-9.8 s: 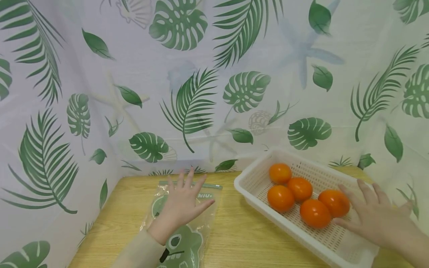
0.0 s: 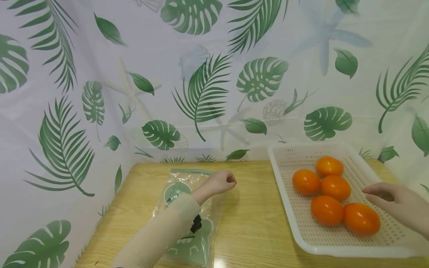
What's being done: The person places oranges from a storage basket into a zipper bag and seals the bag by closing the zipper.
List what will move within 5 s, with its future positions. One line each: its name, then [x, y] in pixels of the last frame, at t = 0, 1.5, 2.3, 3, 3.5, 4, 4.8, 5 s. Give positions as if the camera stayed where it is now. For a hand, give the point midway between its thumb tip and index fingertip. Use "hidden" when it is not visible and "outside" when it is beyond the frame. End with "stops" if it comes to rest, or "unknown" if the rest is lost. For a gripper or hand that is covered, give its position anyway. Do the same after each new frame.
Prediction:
clear zipper bag with green dinosaur print: [200, 214] [200, 214] [200, 214] [200, 214] [200, 214] [200, 214] [191, 218] [191, 218]
left hand: [241, 180] [212, 181] [197, 185] [184, 190] [177, 194] [176, 197] [172, 200] [171, 202]
right hand: [357, 186] [310, 187] [281, 185] [261, 195] [247, 200] [242, 201] [230, 204] [230, 204]

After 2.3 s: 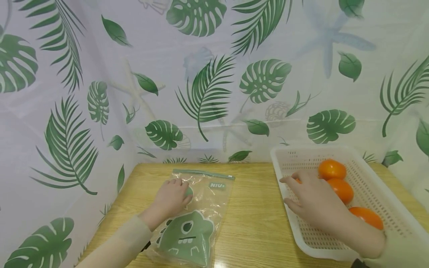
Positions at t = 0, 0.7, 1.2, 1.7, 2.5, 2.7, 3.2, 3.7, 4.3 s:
left hand: [198, 186] [185, 190] [178, 194] [177, 197] [173, 200] [172, 202] [172, 202] [173, 203] [174, 197]
right hand: [283, 186] [262, 196] [248, 201] [243, 202] [231, 205] [231, 205] [233, 204] [231, 198] [231, 184]

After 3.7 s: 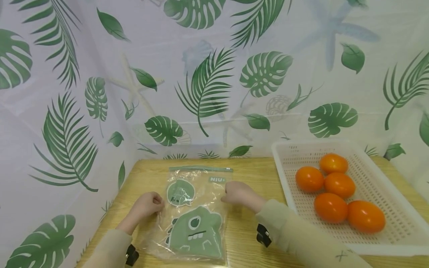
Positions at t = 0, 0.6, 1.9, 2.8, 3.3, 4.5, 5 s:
clear zipper bag with green dinosaur print: [194, 211] [194, 212] [198, 207] [201, 204] [206, 202] [200, 204] [198, 208]
left hand: [174, 199] [175, 193] [174, 172] [176, 162] [176, 153] [188, 141] [197, 143]
right hand: [232, 194] [232, 179] [234, 170] [242, 159] [242, 150] [236, 157] [232, 162]

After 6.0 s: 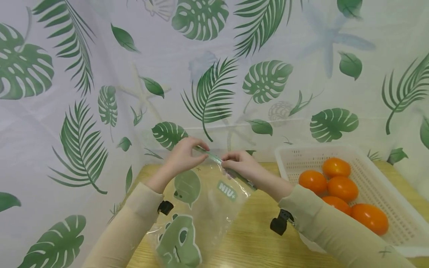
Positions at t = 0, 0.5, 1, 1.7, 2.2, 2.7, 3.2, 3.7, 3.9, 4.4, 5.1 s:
clear zipper bag with green dinosaur print: [198, 208] [197, 205] [196, 204] [193, 196] [193, 196] [193, 196] [192, 196] [195, 195] [195, 194] [198, 190] [199, 186]
left hand: [215, 151] [217, 150] [220, 150] [223, 153] [226, 157] [227, 158] [228, 160] [228, 159] [227, 158] [220, 153] [214, 148]
right hand: [227, 162] [224, 161] [224, 160] [220, 165] [224, 160] [226, 159] [227, 161] [230, 161] [231, 161] [236, 159] [243, 156]

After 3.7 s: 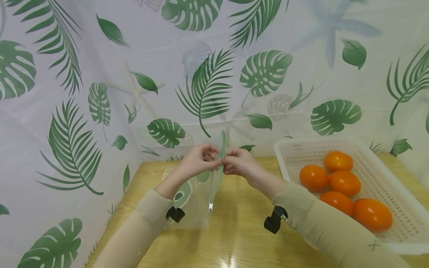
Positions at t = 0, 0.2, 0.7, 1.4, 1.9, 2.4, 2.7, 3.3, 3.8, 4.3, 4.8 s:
clear zipper bag with green dinosaur print: [192, 194] [192, 193] [196, 188] [197, 184] [196, 184] [200, 182] [202, 182] [203, 183] [202, 187] [202, 186] [197, 186]
left hand: [226, 156] [225, 155] [217, 150] [211, 146] [205, 143] [203, 140] [202, 140] [207, 140] [214, 140] stops
right hand: [228, 158] [230, 158] [235, 156] [242, 153] [245, 153] [252, 153] [256, 152] [255, 154] stops

